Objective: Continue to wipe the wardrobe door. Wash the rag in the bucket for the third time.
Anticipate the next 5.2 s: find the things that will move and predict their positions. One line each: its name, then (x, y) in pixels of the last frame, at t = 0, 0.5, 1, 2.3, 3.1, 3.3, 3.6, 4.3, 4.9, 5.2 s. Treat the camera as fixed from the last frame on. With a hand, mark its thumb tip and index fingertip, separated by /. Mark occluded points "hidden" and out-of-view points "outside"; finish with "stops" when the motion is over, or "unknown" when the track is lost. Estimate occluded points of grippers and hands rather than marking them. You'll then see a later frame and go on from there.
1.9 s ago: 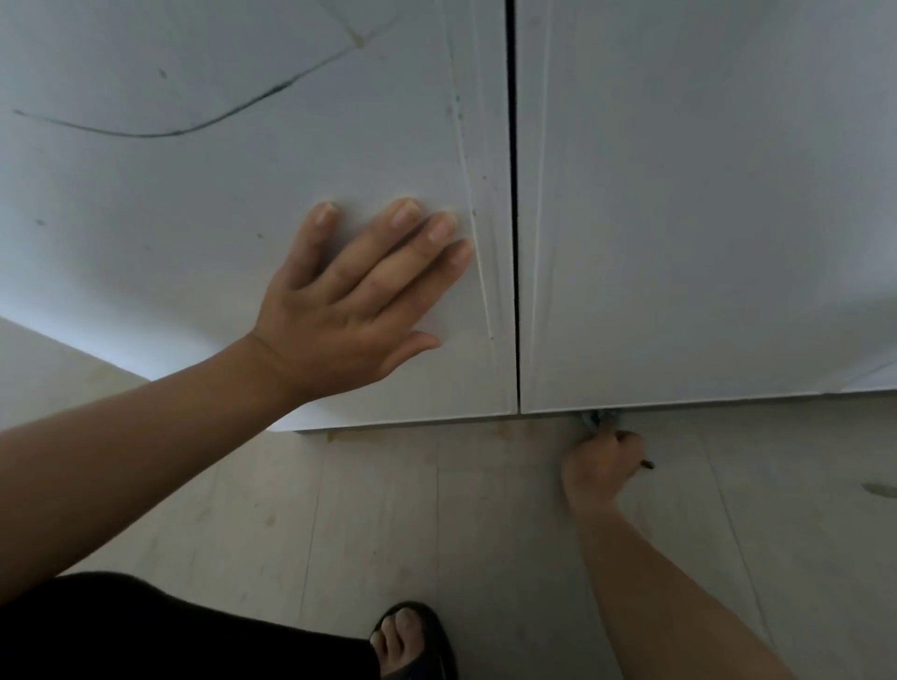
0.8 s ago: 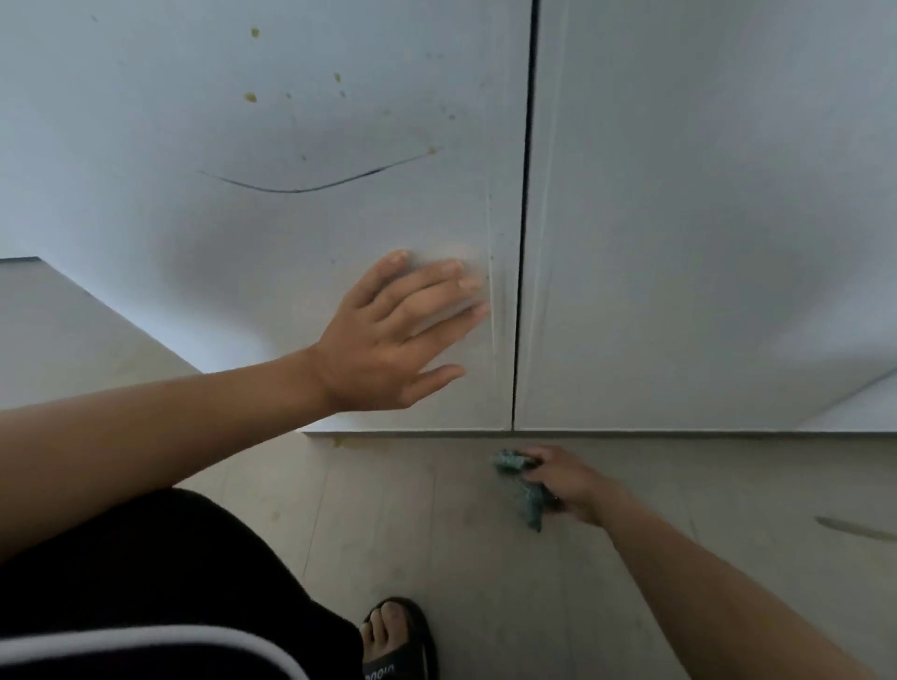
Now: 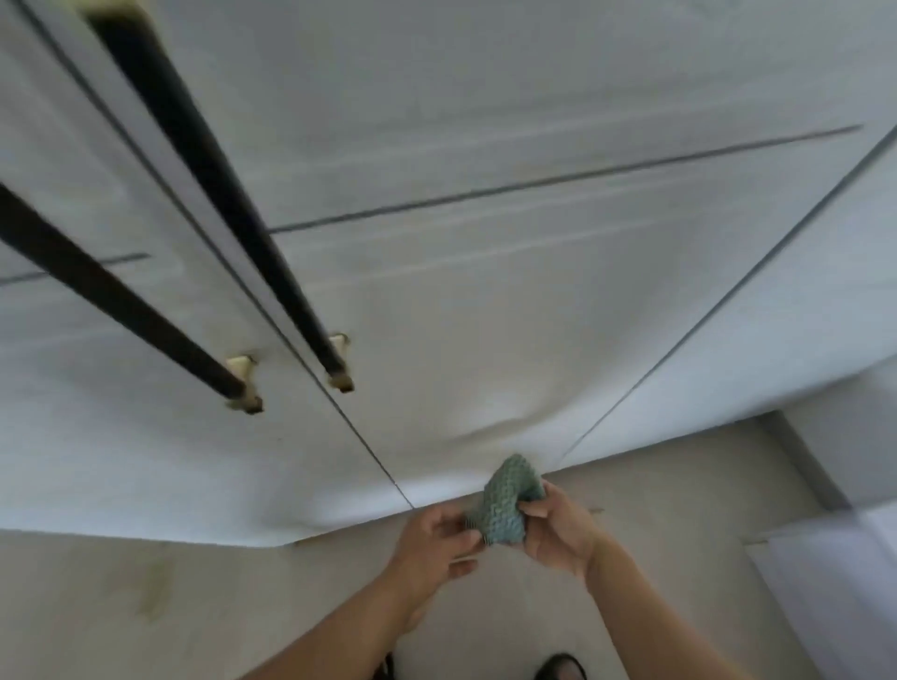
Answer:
green cleaning rag: (506, 502) outside outside (126, 474) (126, 475) (117, 479) (101, 455) (84, 453) (101, 467) (103, 469)
left hand: (481, 544)/(477, 524) outside outside (71, 468)/(75, 460) (68, 463)/(70, 456) (69, 468)/(68, 462) (67, 456)/(78, 463) (89, 459)/(95, 457) (92, 470)/(101, 462) (90, 469)/(89, 461)
right hand: (515, 514)/(499, 491) outside outside (128, 474)/(138, 463) (128, 471)/(134, 467) (123, 473)/(127, 469) (103, 463)/(103, 454) (91, 446)/(86, 453) (125, 447)/(118, 461) (131, 445)/(133, 460)

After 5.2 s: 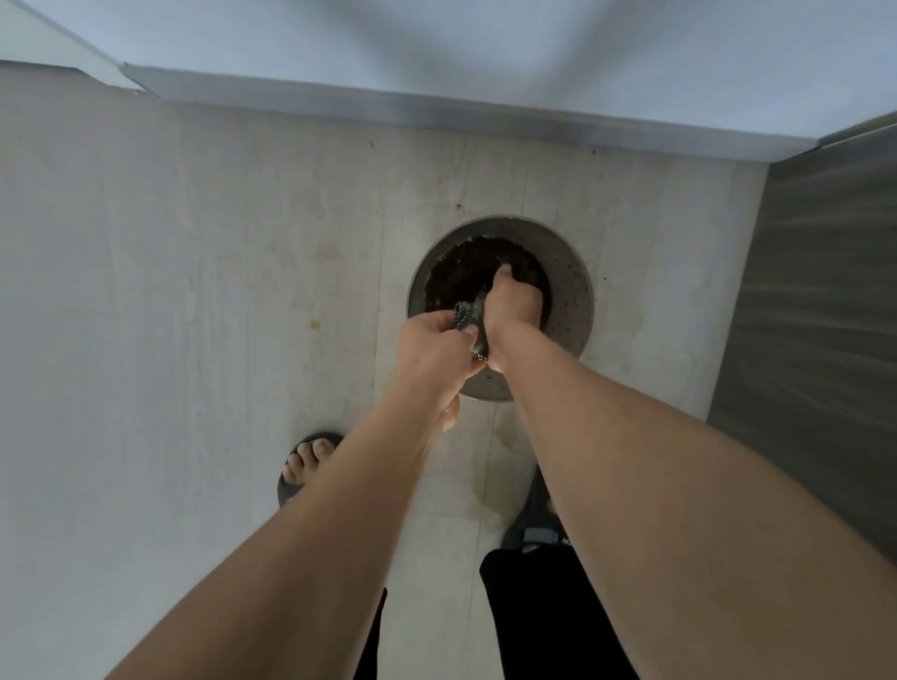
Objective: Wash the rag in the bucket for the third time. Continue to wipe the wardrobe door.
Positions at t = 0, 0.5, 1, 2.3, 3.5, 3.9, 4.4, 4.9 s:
green cleaning rag: (472, 322) (497, 329) (486, 325) (469, 342) (498, 448) hidden hidden hidden
left hand: (472, 337)/(484, 327) (491, 316)/(459, 295) (472, 349)/(474, 334) (457, 339)/(469, 355) (455, 500)/(516, 468) unknown
right hand: (503, 264)/(488, 289) (521, 288)/(485, 307) (513, 320)/(499, 312) (457, 257)/(456, 290) (607, 482)/(590, 297) unknown

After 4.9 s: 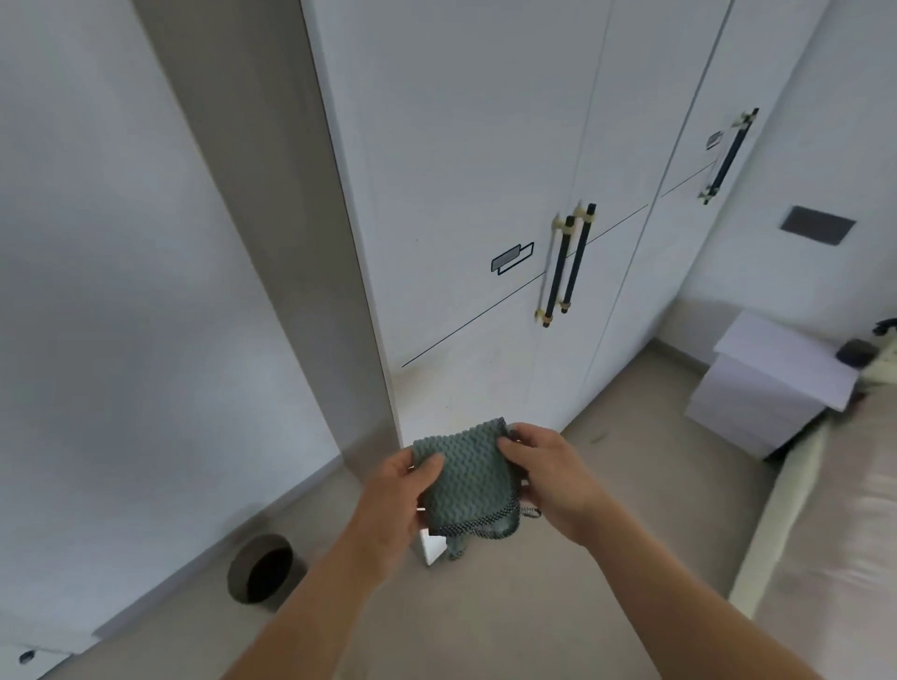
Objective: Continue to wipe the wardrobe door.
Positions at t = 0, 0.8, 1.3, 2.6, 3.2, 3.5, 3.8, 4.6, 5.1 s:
green cleaning rag: (469, 482) (534, 341) (541, 382) (510, 330) (475, 343) (481, 342) (481, 343) (479, 338) (504, 348)
left hand: (441, 461)/(452, 456) (543, 367)/(555, 336) (531, 372)/(529, 381) (413, 378)/(418, 409) (413, 378)/(419, 408) (414, 377)/(417, 407) (422, 376)/(424, 410) (444, 391)/(434, 372) (446, 391)/(432, 370)
right hand: (497, 441)/(486, 453) (528, 356)/(518, 323) (547, 372)/(536, 362) (508, 337)/(509, 323) (481, 354)/(474, 340) (486, 354)/(479, 338) (488, 357)/(482, 338) (482, 351)/(478, 337) (515, 356)/(511, 343)

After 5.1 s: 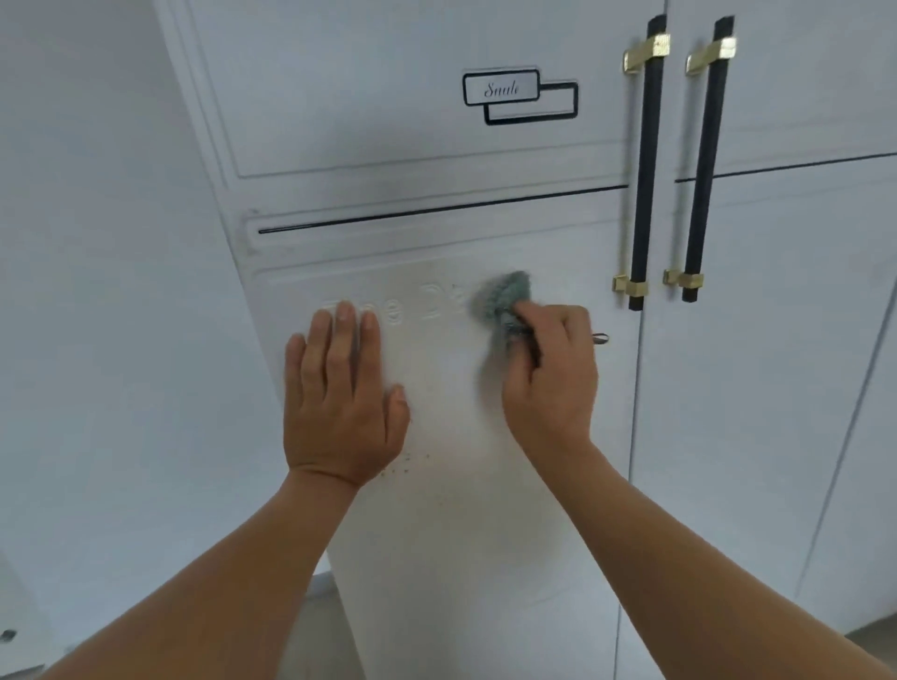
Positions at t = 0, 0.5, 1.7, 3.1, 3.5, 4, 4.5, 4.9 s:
green cleaning rag: (507, 307) (487, 334) (427, 415) (521, 407) (524, 382) (432, 441) (423, 440) (440, 435)
left hand: (388, 373)/(355, 310) (394, 372)/(353, 309) (377, 377)/(356, 314) (369, 386)/(356, 327) stops
right hand: (532, 331)/(524, 300) (514, 352)/(501, 327) (452, 419)/(427, 411) (539, 427)/(526, 402) (531, 414)/(523, 382) (458, 443)/(434, 441) (451, 431)/(424, 436) (459, 436)/(435, 434)

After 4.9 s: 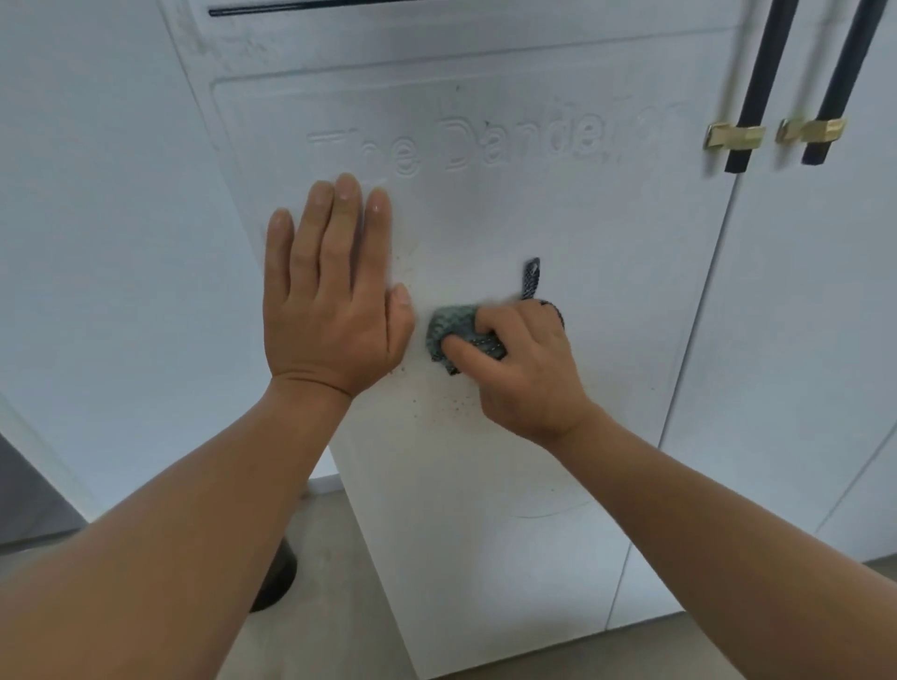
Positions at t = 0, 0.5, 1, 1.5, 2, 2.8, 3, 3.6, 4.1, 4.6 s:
green cleaning rag: (458, 334) (702, 342) (601, 363) (531, 359) (434, 372) (612, 427) (678, 432) (651, 400) (512, 415) (451, 417)
left hand: (379, 270)/(354, 187) (378, 269)/(353, 188) (379, 268)/(351, 186) (379, 269)/(352, 188) (377, 268)/(348, 189) (385, 274)/(355, 192) (376, 362)/(340, 293) (381, 374)/(335, 318) (401, 376)/(367, 319) (406, 376)/(364, 320)
right hand: (482, 336)/(453, 332) (690, 370)/(707, 330) (603, 392)/(597, 363) (548, 369)/(537, 352) (454, 370)/(436, 370) (622, 431)/(623, 403) (696, 440)/(693, 408) (638, 437)/(652, 396) (530, 430)/(514, 414) (477, 419)/(453, 415)

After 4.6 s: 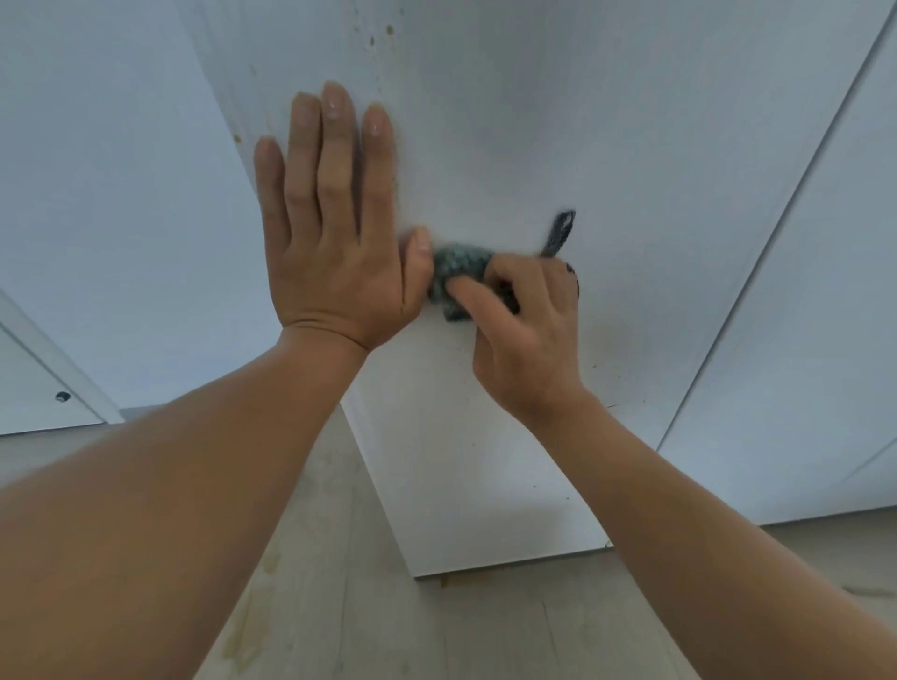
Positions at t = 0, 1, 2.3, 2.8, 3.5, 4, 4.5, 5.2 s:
green cleaning rag: (461, 278) (467, 334) (496, 315) (446, 360) (669, 387) (529, 387) (492, 369) (454, 428)
left hand: (403, 208)/(344, 111) (405, 211)/(342, 114) (406, 213)/(344, 120) (406, 214)/(345, 119) (405, 217)/(345, 120) (406, 217)/(343, 121) (406, 214)/(339, 125) (420, 430)/(315, 367)
right hand: (496, 282)/(464, 275) (500, 330)/(465, 327) (516, 326)/(500, 311) (471, 361)/(440, 361) (660, 407)/(678, 381) (548, 405)/(539, 381) (511, 391)/(492, 374) (476, 437)/(454, 430)

